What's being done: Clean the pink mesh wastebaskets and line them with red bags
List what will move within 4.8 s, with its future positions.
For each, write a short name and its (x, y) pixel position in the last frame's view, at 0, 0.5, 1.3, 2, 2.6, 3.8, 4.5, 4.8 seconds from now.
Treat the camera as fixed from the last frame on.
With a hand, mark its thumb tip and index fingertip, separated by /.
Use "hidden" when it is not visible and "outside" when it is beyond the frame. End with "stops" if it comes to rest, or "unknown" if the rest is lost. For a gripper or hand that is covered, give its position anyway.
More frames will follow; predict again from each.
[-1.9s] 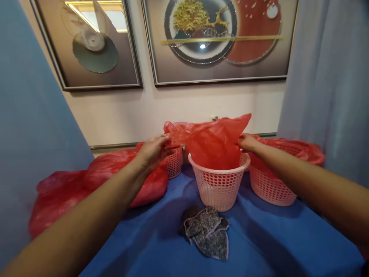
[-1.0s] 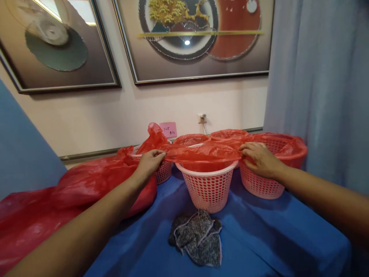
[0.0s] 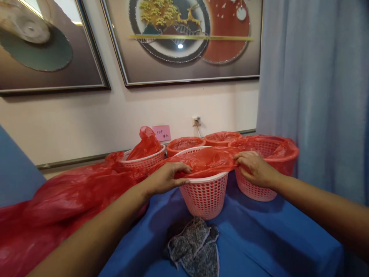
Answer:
pink mesh wastebasket: (204, 185) (204, 184) (188, 189) (191, 193) (198, 184) (193, 188) (188, 192) (188, 193)
red plastic bag: (202, 163) (197, 170) (187, 173) (190, 173) (200, 167) (191, 168) (186, 172) (186, 173)
left hand: (191, 182)/(192, 178) (186, 190)/(186, 194) (188, 194)/(188, 196) (161, 190)/(163, 180) (183, 197)/(185, 191) (150, 174)/(147, 170) (153, 174)/(151, 173) (148, 179)/(149, 178)
right hand: (242, 168)/(236, 168) (241, 175)/(237, 176) (214, 178)/(208, 180) (220, 170)/(216, 173) (189, 198)/(177, 189) (201, 190)/(200, 188) (205, 188)/(210, 187) (204, 189)/(208, 185)

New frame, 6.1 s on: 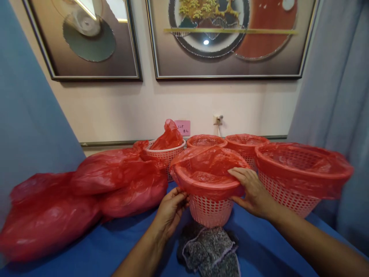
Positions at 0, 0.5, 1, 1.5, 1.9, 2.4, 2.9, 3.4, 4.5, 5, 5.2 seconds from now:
red plastic bag: (210, 171) (210, 171) (212, 168) (214, 169) (217, 169) (213, 170) stops
left hand: (190, 195)/(186, 191) (183, 186)/(179, 186) (184, 167)/(174, 152) (179, 167)/(173, 159) (181, 166)/(178, 170) (179, 178)/(178, 181) (183, 172)/(178, 178) (180, 176)/(176, 172) unknown
right hand: (231, 194)/(230, 173) (238, 196)/(233, 175) (219, 198)/(206, 182) (252, 179)/(245, 179) (228, 207)/(222, 200) (218, 202)/(212, 202) (215, 204)/(212, 204) (232, 192)/(222, 186) (212, 196)/(205, 183) (213, 195)/(204, 183) (222, 201)/(216, 186)

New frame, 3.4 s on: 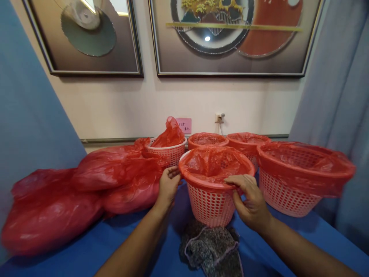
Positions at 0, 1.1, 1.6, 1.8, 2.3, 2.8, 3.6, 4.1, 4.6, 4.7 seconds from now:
right hand: (236, 190)/(226, 183) (216, 193)/(209, 180) (217, 192)/(208, 180) (225, 198)/(221, 183) (255, 180)/(257, 173) (245, 187)/(245, 183) (242, 181)/(239, 176) (222, 189)/(218, 184) (231, 183)/(234, 185) (237, 181)/(239, 183)

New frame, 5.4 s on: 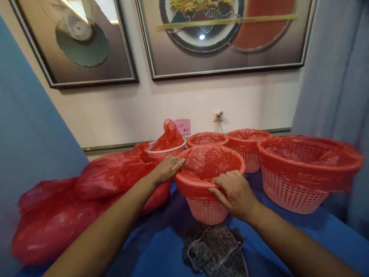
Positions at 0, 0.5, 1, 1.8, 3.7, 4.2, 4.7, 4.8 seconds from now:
pink mesh wastebasket: (209, 186) (207, 186) (212, 183) (208, 184) (208, 179) (214, 176) stops
pink mesh wastebasket with red liner: (303, 173) (303, 173) (303, 173) (303, 173) (303, 173) (303, 173) (303, 173) (306, 166)
left hand: (186, 160)/(183, 171) (180, 173)/(183, 166) (207, 184)/(205, 188) (192, 163)/(183, 173) (189, 209)/(186, 207) unknown
right hand: (210, 188)/(212, 187) (221, 186)/(225, 187) (221, 189)/(215, 176) (214, 186)/(215, 183) (226, 187)/(220, 178) (236, 190)/(230, 173) (324, 170)/(320, 157) (322, 168)/(318, 157)

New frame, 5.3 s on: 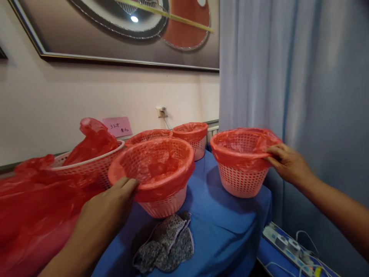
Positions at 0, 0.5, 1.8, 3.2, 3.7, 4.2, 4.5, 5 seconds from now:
pink mesh wastebasket: (157, 178) (186, 165) (190, 162) (219, 150) (205, 158) (198, 157) (197, 157) (194, 160)
red plastic bag: (153, 166) (184, 151) (188, 149) (219, 139) (205, 146) (198, 145) (196, 144) (193, 149)
pink mesh wastebasket with red liner: (244, 162) (247, 161) (252, 161) hidden hidden (260, 160) (257, 159) (255, 158)
left hand: (127, 193)/(134, 194) (174, 161)/(176, 162) (175, 160)/(177, 160) (210, 145)/(213, 145) (192, 153)/(194, 152) (188, 159)/(189, 151) (190, 155)/(191, 152) (185, 169)/(185, 157)
right hand: (265, 155)/(263, 154) (266, 157)/(264, 153) (284, 159)/(283, 155) unknown

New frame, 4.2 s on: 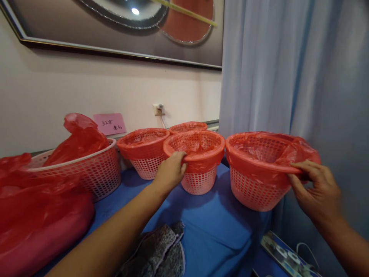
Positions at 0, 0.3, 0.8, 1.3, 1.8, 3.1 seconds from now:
pink mesh wastebasket with red liner: (265, 170) (262, 169) (259, 168) (257, 169) (247, 181) hidden
left hand: (184, 164)/(186, 155) (186, 160)/(188, 156) (179, 176)/(180, 162) (156, 217)/(159, 208) (137, 237)/(145, 228) (88, 172)/(83, 167)
right hand: (288, 173)/(292, 165) (280, 172)/(285, 158) (277, 175)/(282, 158) (273, 172)/(278, 158) (207, 220)/(198, 211) (127, 247)/(130, 246)

